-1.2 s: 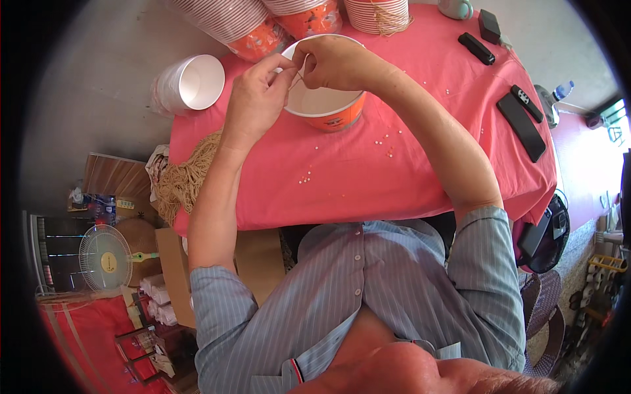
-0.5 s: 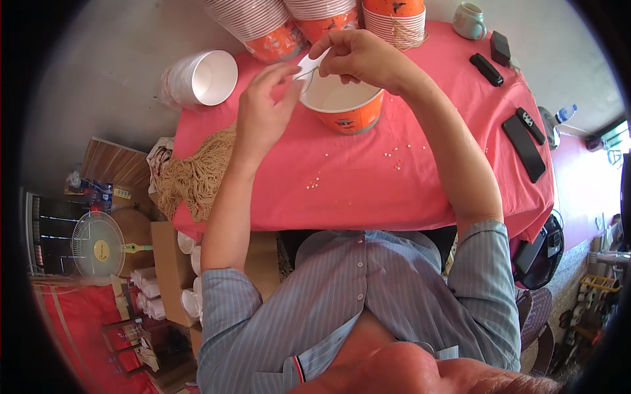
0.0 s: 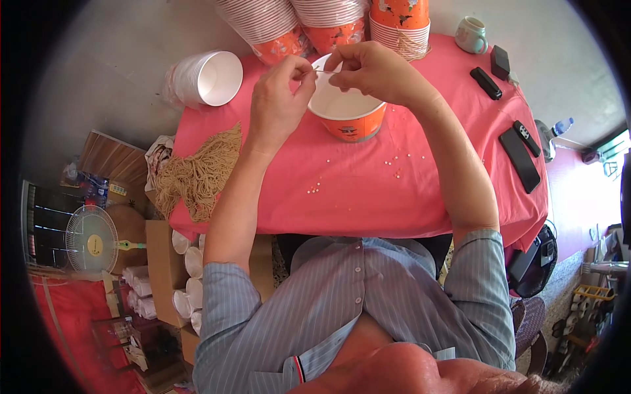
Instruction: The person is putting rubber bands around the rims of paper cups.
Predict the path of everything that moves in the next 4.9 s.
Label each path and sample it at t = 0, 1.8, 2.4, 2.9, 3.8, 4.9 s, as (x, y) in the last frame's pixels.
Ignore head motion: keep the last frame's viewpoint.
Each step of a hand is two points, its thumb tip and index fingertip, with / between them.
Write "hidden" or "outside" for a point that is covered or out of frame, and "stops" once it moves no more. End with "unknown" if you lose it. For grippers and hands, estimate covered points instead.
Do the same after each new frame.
orange patterned paper cup: (348, 104) (349, 113) (349, 113) (349, 113) (304, 74) (299, 76)
thin tan string: (322, 71) (317, 88) (316, 95) (325, 100) (382, 65) (386, 64)
left hand: (315, 74)/(310, 72) (312, 103)/(316, 97) (316, 105)/(320, 97) (320, 106)/(322, 94) (321, 106)/(321, 98) (321, 107)/(321, 100)
right hand: (335, 79)/(331, 74) (318, 68)/(320, 77) (314, 80)/(317, 88) (340, 116)/(346, 111) (379, 46)/(378, 50) (379, 43)/(372, 46)

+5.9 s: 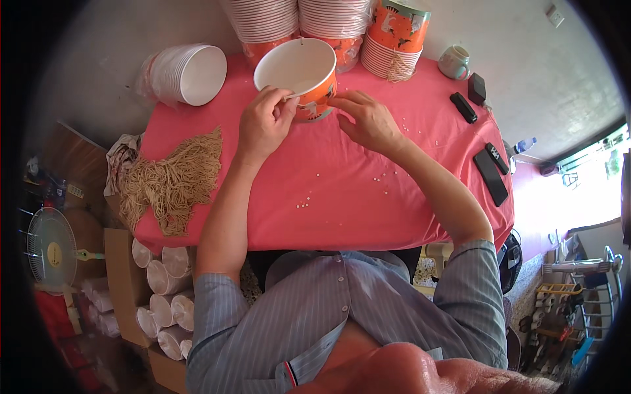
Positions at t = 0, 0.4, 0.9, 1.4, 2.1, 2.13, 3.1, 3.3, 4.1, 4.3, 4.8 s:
orange patterned paper cup: (299, 77) (289, 75) (289, 72) (304, 90) (332, 121) (340, 118) (402, 13) (402, 15) (399, 27) (397, 29) (401, 20)
left hand: (297, 100)/(292, 95) (295, 98)/(293, 93) (294, 97)/(298, 92) (281, 91)/(286, 87) (276, 90)/(284, 91) (274, 90)/(281, 92) (287, 108)/(286, 104) (289, 108)/(288, 104) (288, 110)/(288, 105) (292, 109)/(291, 104) (248, 90)/(247, 87)
right hand: (342, 119)/(330, 101) (313, 111)/(312, 101) (306, 106)/(306, 96) (345, 109)/(327, 92) (374, 125)/(365, 91) (380, 111)/(373, 81) outside outside (430, 4)/(426, 7) (427, 3)/(423, 6) (361, 40)/(359, 35)

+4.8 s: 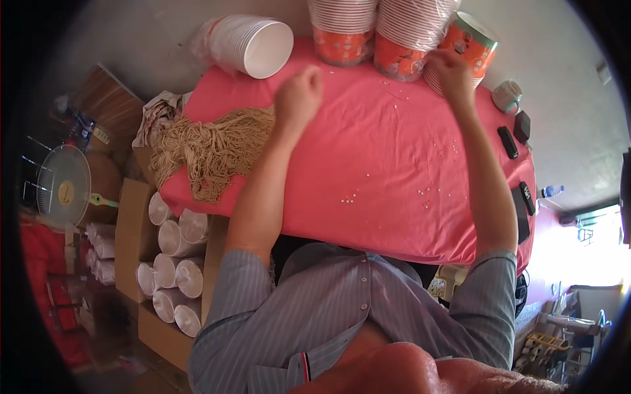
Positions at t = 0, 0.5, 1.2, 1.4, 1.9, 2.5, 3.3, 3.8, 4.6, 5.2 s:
orange patterned paper cup: (268, 50) (271, 39) (273, 46) (286, 56) (356, 92) (358, 94) (363, 94) (363, 94) (346, 88) (341, 98)
thin tan string: hidden hidden hidden hidden hidden (216, 127) (313, 157) (342, 168) (345, 162) (366, 98)
left hand: (307, 80)/(306, 76) (242, 72)/(242, 66) (245, 72)/(238, 67) (239, 74)/(235, 69) (216, 90)/(215, 88) (211, 129)/(212, 125) (307, 159)/(305, 155) (341, 184)/(339, 178) (326, 108)/(322, 98) (346, 106)/(337, 104)
right hand: (423, 55)/(421, 50) (248, 55)/(251, 56) (250, 68)/(260, 71) (293, 79)/(300, 75) (364, 117)/(360, 106) (364, 116)/(362, 107) (321, 165)/(312, 157) (340, 133)/(328, 123) (373, 112)/(365, 114) (374, 104)/(377, 103)

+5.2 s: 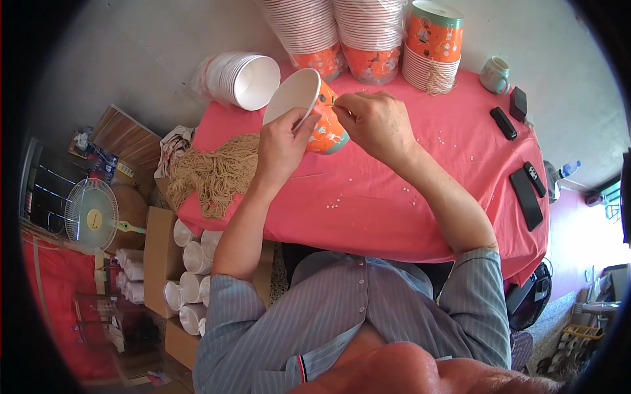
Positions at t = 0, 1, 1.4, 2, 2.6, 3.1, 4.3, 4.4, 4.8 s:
orange patterned paper cup: (308, 110) (306, 109) (305, 108) (332, 115) (327, 114) (331, 110) (321, 110) (321, 110) (311, 104)
thin tan string: (332, 105) (331, 109) (333, 110) (344, 97) (358, 86) (371, 117) (369, 83) (362, 108) (363, 109)
left hand: (317, 116)/(310, 116) (325, 116)/(323, 109) (325, 110)/(328, 109) (338, 85)/(343, 79) (353, 85)/(356, 91) (358, 110)/(356, 113) (344, 87)/(345, 92) (343, 86)/(343, 92) (351, 94)/(355, 99)
right hand: (341, 110)/(344, 108) (339, 114)/(342, 110) (340, 114)/(340, 110) (348, 97)/(346, 91) (363, 79)/(362, 78) (376, 72)/(369, 69) (392, 81)/(391, 80) (390, 96)/(389, 95) (361, 97)/(361, 96)

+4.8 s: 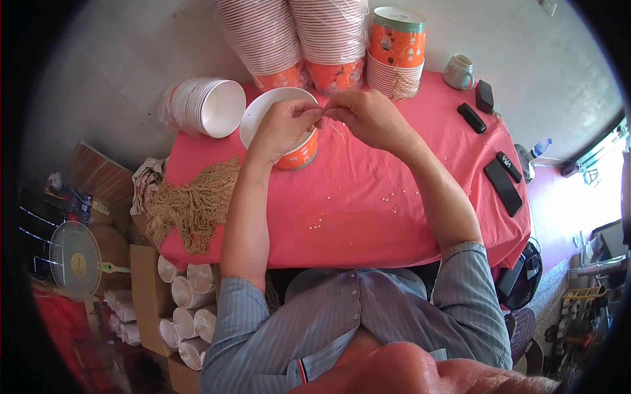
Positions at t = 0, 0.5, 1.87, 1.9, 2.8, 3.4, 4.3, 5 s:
thin tan string: (333, 126) (323, 112) (324, 109) (324, 110) (325, 118) (329, 126) (331, 124) (323, 117)
left hand: (320, 112)/(324, 116) (326, 116)/(328, 115) (308, 110)/(310, 115) (308, 110)/(310, 116) (311, 119)/(310, 126) (313, 121)/(313, 125) (312, 121)/(312, 124) (321, 121)/(318, 122)

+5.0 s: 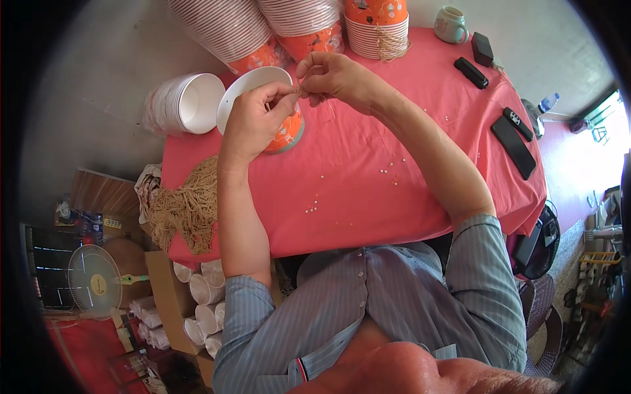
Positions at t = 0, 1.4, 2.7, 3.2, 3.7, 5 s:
orange patterned paper cup: (261, 108) (281, 117) (282, 115) (281, 116) (284, 116) (279, 114)
thin tan string: (300, 93) (301, 95) (312, 100) (298, 102) (300, 92) (315, 77)
left hand: (297, 97)/(295, 99) (293, 94)/(292, 100) (282, 102)/(296, 95) (287, 101)/(288, 96) (298, 96)/(294, 94) (306, 89)/(304, 79)
right hand: (300, 86)/(299, 79) (301, 92)/(295, 86) (303, 92)/(296, 86) (305, 90)/(297, 82) (303, 91)/(298, 84) (315, 63)/(310, 60)

